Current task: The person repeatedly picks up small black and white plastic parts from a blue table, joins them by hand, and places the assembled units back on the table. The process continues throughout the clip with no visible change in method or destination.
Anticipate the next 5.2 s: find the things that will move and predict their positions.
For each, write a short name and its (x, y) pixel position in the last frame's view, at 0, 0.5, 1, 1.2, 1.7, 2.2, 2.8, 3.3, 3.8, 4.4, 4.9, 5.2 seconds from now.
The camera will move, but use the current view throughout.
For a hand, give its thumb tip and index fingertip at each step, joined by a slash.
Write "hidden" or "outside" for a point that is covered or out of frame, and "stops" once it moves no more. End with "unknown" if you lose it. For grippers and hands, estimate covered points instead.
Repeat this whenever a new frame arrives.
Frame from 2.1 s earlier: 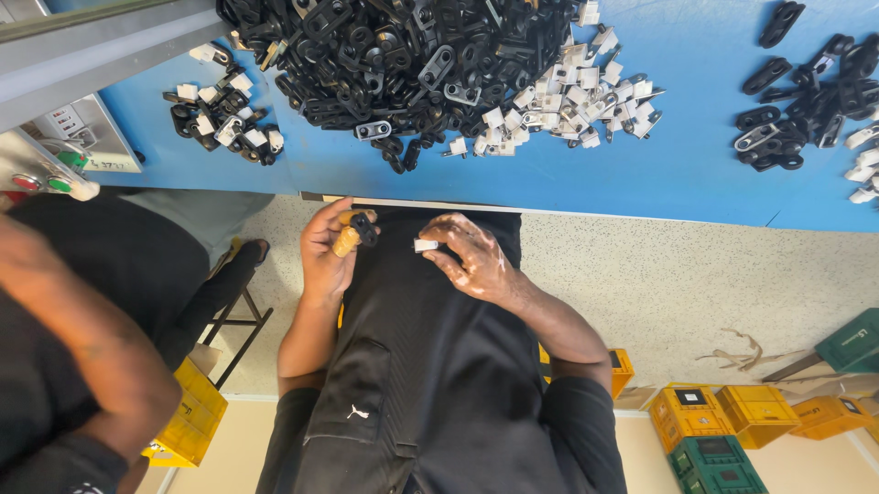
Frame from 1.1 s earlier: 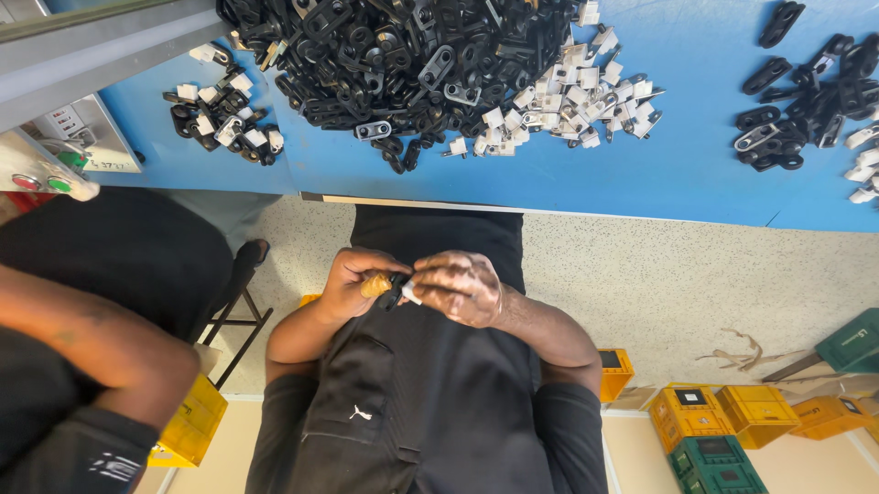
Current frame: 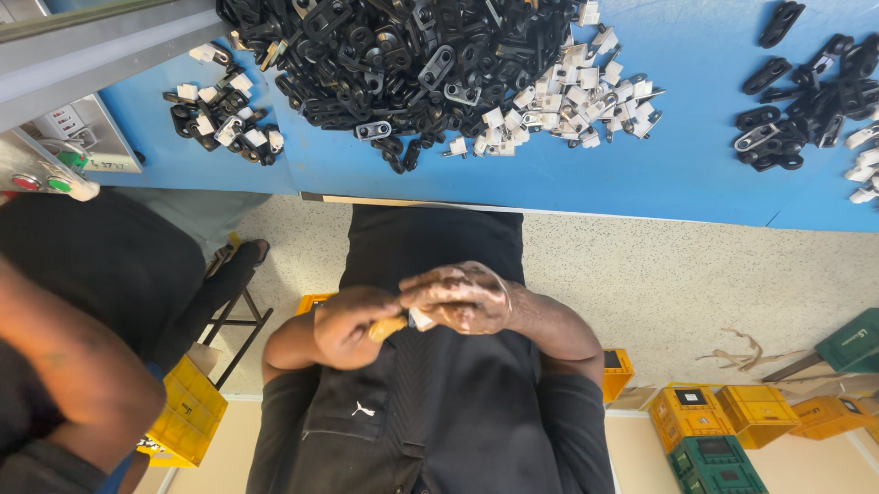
black oval plastic link: (408, 316) (416, 301) (397, 279) (405, 295) (406, 287) (253, 150) (282, 112) stops
small white plastic block: (422, 318) (416, 311) (409, 304) (407, 311) (411, 302) (269, 157) hidden hidden hidden hidden hidden hidden
black oval plastic link: (393, 158) (393, 158) (393, 158) (393, 158) (393, 158) (393, 158) (376, 170) (398, 184) (425, 255) (428, 301) (437, 272) (437, 285)
small white plastic block: (457, 145) (457, 145) (457, 145) (457, 145) (457, 145) (457, 145) hidden hidden (440, 253) (437, 308) (448, 283) (449, 292)
left hand: (402, 324)/(390, 300) (404, 315)/(392, 289) (388, 301)/(372, 280) (392, 311)/(384, 279) (390, 304)/(399, 260) (260, 157)/(246, 156) (380, 181)/(374, 160) (389, 193)/(393, 170) (411, 254)/(425, 237) (430, 304)/(426, 302) (428, 283)/(426, 250) (425, 287)/(422, 271)
right hand: (426, 325)/(409, 301) (411, 318)/(422, 307) (406, 302)/(409, 280) (405, 302)/(422, 300) (408, 299)/(423, 293) (483, 182)/(471, 160) (444, 161)/(457, 133) (457, 174)/(458, 152) (435, 257)/(442, 244) (437, 305)/(445, 303) (436, 287)/(450, 276) (433, 303)/(463, 290)

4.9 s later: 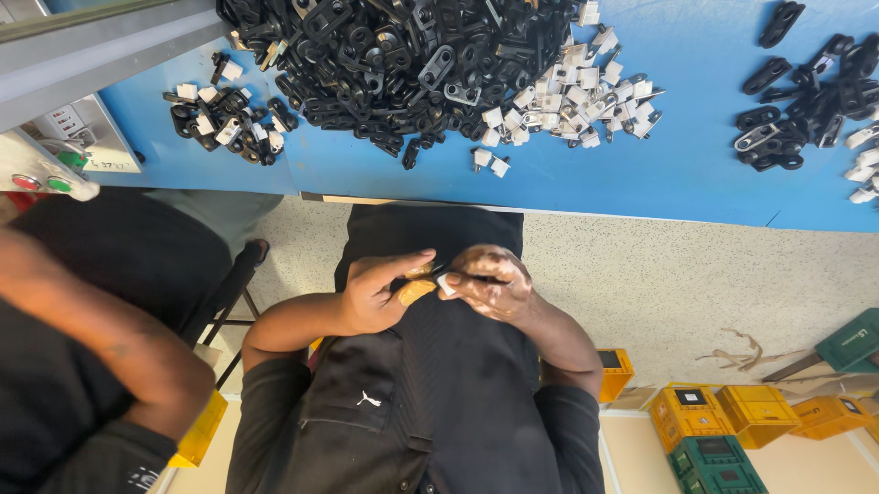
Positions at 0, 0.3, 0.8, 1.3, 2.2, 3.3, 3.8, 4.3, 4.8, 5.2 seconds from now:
black oval plastic link: (437, 273) (437, 286) (441, 297) (448, 317) (442, 318) (336, 179) (221, 66) stops
small white plastic block: (448, 284) (449, 293) hidden hidden (445, 333) (347, 181) (212, 60) stops
black oval plastic link: hidden hidden hidden hidden hidden hidden hidden (408, 209) (411, 271) (421, 285)
small white plastic block: (482, 158) (482, 158) (482, 158) (482, 158) (482, 158) (482, 158) (481, 160) (455, 285) (430, 270) (431, 285)
left hand: (428, 284)/(426, 251) (425, 287)/(422, 272) (429, 317)/(430, 282) (432, 327)/(430, 313) (432, 331)/(436, 316) (339, 187)/(318, 182) (389, 155)/(396, 145) (397, 213)/(411, 196) (408, 261)/(425, 258) (418, 289)/(412, 276)
right hand: (436, 288)/(449, 277) (433, 304)/(462, 291) (435, 325)/(445, 310) (446, 350)/(470, 331) (469, 340)/(459, 325) (460, 199)/(471, 193) (488, 168)/(490, 150) (460, 299)/(456, 278) (430, 274)/(442, 273) (432, 289)/(462, 280)

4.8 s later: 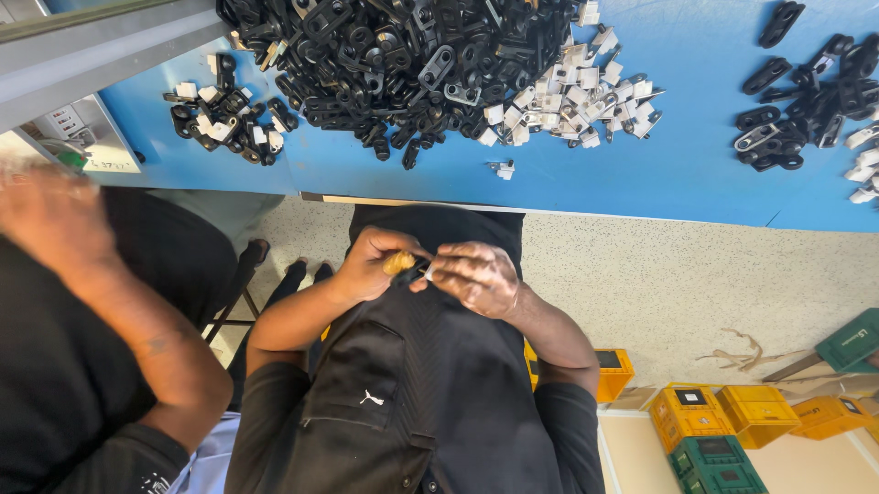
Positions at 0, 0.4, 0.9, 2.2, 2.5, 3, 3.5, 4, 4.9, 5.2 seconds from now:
black oval plastic link: (411, 273) (421, 287) (410, 303) (425, 297) (430, 296) (412, 286) (472, 292) (469, 289) hidden hidden
small white plastic block: (430, 273) (431, 289) hidden (437, 311) (438, 314) (457, 310) (475, 306) (468, 304) hidden hidden
black oval plastic link: (409, 154) (409, 154) (409, 154) (409, 154) (409, 154) (409, 154) (409, 154) (409, 154) (426, 181) (421, 216)
small white plastic block: (505, 170) (505, 170) (505, 170) (505, 170) (505, 170) (505, 170) (505, 170) (505, 170) (468, 270) (469, 263)
left hand: (408, 263)/(425, 261) (418, 292)/(412, 279) (411, 296)/(423, 277) (423, 325)/(415, 287) (421, 316)/(418, 289) (396, 305)/(388, 282) (461, 307)/(459, 277) (450, 300)/(457, 269) (406, 190)/(414, 175) (418, 229)/(416, 204)
right hand: (430, 276)/(442, 276) (432, 292)/(462, 283) (428, 303)/(423, 303) (444, 292)/(441, 289) (427, 322)/(435, 307) (410, 283)/(409, 281) (472, 298)/(477, 284) (455, 296)/(476, 298) (473, 283)/(463, 280) (463, 279)/(456, 257)

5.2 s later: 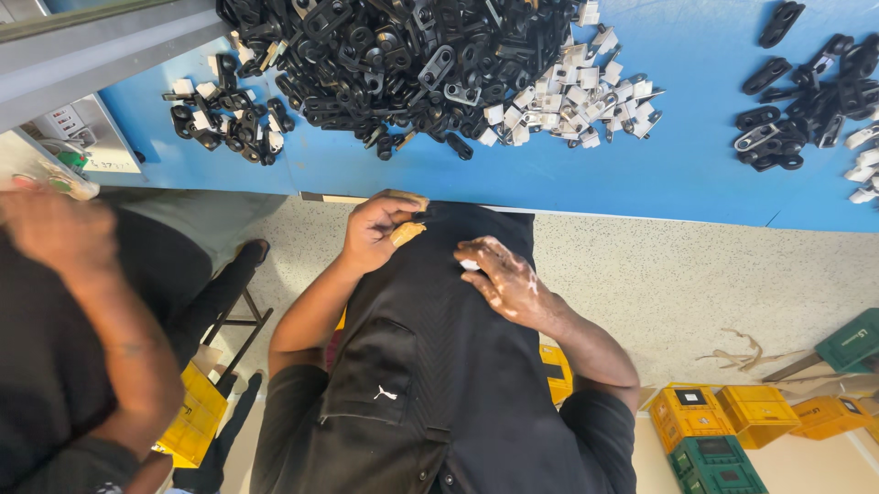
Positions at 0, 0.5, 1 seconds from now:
black oval plastic link: (422, 217) (432, 249) (434, 273)
small white plastic block: (470, 263) (460, 264) (447, 265)
left hand: (418, 230)/(416, 205) (419, 249)/(432, 230) (422, 266)/(440, 247)
right hand: (464, 280)/(457, 258) (471, 293)/(460, 280) (445, 263)/(461, 267)

